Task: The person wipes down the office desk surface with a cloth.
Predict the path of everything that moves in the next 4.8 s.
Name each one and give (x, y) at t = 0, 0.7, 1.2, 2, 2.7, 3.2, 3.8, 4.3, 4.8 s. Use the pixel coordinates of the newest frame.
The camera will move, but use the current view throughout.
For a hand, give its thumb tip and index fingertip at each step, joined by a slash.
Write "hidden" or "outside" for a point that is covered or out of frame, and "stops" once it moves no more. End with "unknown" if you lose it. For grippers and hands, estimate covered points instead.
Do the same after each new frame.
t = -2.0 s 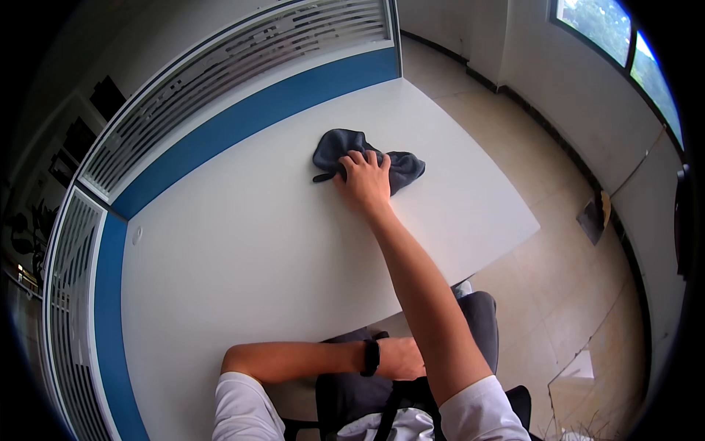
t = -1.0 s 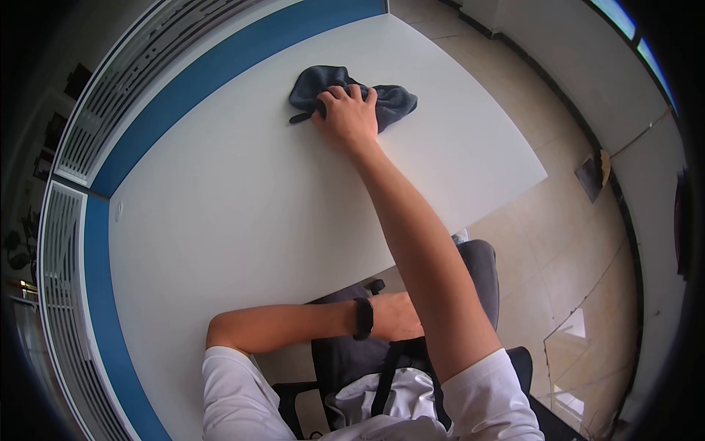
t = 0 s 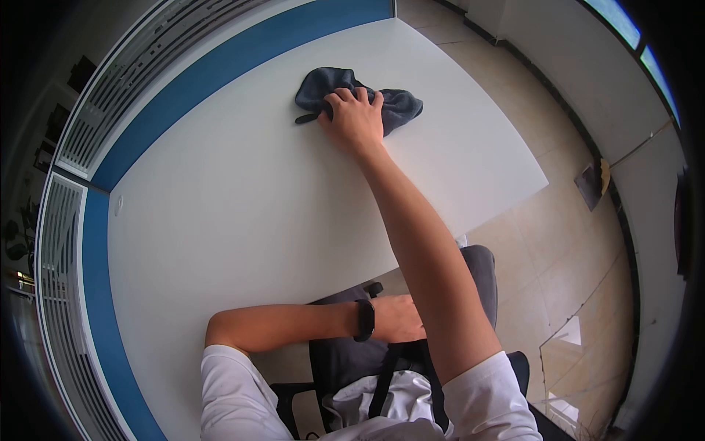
left hand: (419, 331)/(425, 323) (420, 332)/(427, 324) (416, 329)/(429, 325) (408, 335)/(422, 329) (417, 328)/(436, 330) (418, 332)/(436, 332) (415, 332)/(429, 335) (414, 334)/(418, 334) (412, 338)/(416, 336)

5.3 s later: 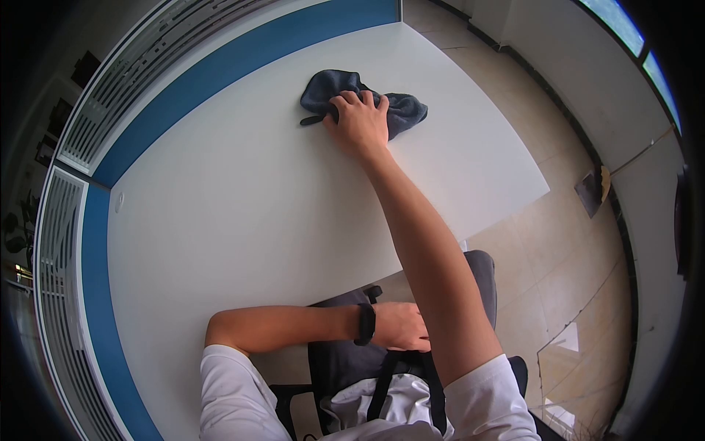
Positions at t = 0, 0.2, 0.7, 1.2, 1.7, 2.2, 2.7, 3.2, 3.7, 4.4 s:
dark grey cloth: (360, 101) (360, 101) (360, 101) (360, 101) (361, 101) (360, 101) (361, 101) (360, 101) (360, 102) (385, 211)
left hand: (414, 342)/(427, 340) (413, 341)/(427, 341) (415, 340)/(429, 340) (415, 340)/(428, 341) (416, 338)/(432, 339) (413, 343)/(424, 342) (415, 339)/(427, 340) (408, 345)/(423, 343) (414, 338)/(422, 337) (339, 388)/(350, 385)

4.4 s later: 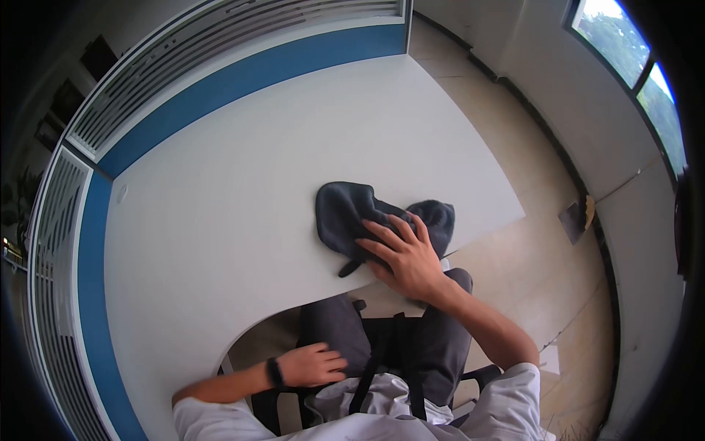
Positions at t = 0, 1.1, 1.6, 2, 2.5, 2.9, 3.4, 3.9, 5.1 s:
dark grey cloth: (378, 223) (311, 143) (300, 113) (298, 106) (298, 104) (300, 104) (300, 110) (291, 186) (215, 166)
left hand: (328, 379)/(338, 375) (286, 408)/(281, 410) (286, 404)/(285, 405) (285, 403)/(285, 402) (287, 419)/(289, 420) (294, 430)/(294, 432) outside outside outside
right hand: (373, 263)/(362, 239) (303, 165)/(300, 150) (283, 126)/(286, 115) (282, 114)/(288, 102) (282, 112)/(288, 100) (284, 112)/(289, 100) (286, 121)/(289, 107) (292, 214)/(283, 192) (202, 187)/(204, 169)

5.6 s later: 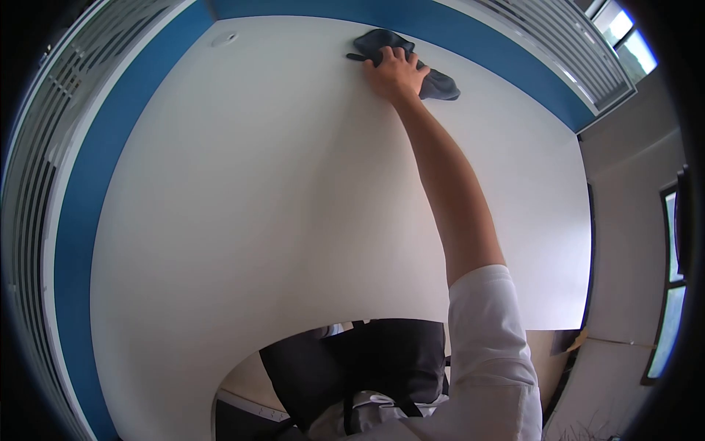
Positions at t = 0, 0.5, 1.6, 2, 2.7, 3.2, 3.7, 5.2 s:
dark grey cloth: hidden hidden (397, 259) (382, 246) (305, 99) (304, 91) (304, 84) (281, 256)

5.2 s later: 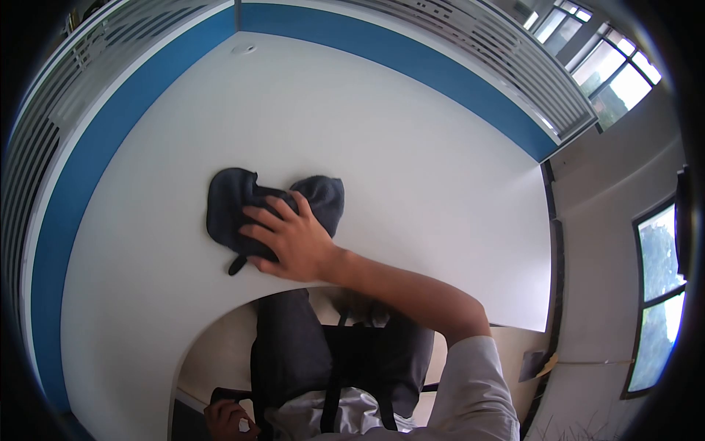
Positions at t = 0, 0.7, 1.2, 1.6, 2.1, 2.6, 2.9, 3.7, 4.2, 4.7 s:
dark grey cloth: (270, 213) (249, 88) (303, 46) (313, 39) (352, 46) (292, 52) (275, 66) (108, 177) (128, 217) (183, 249)
left hand: (247, 417)/(244, 419) outside outside outside outside outside outside outside outside outside
right hand: (255, 260)/(248, 229) (228, 104)/(237, 85) (256, 53)/(272, 44) (296, 44)/(307, 34) (341, 49)/(348, 41) (282, 56)/(290, 47) (264, 77)/(274, 60) (102, 210)/(98, 186) (147, 252)/(123, 230) (233, 281)/(191, 267)

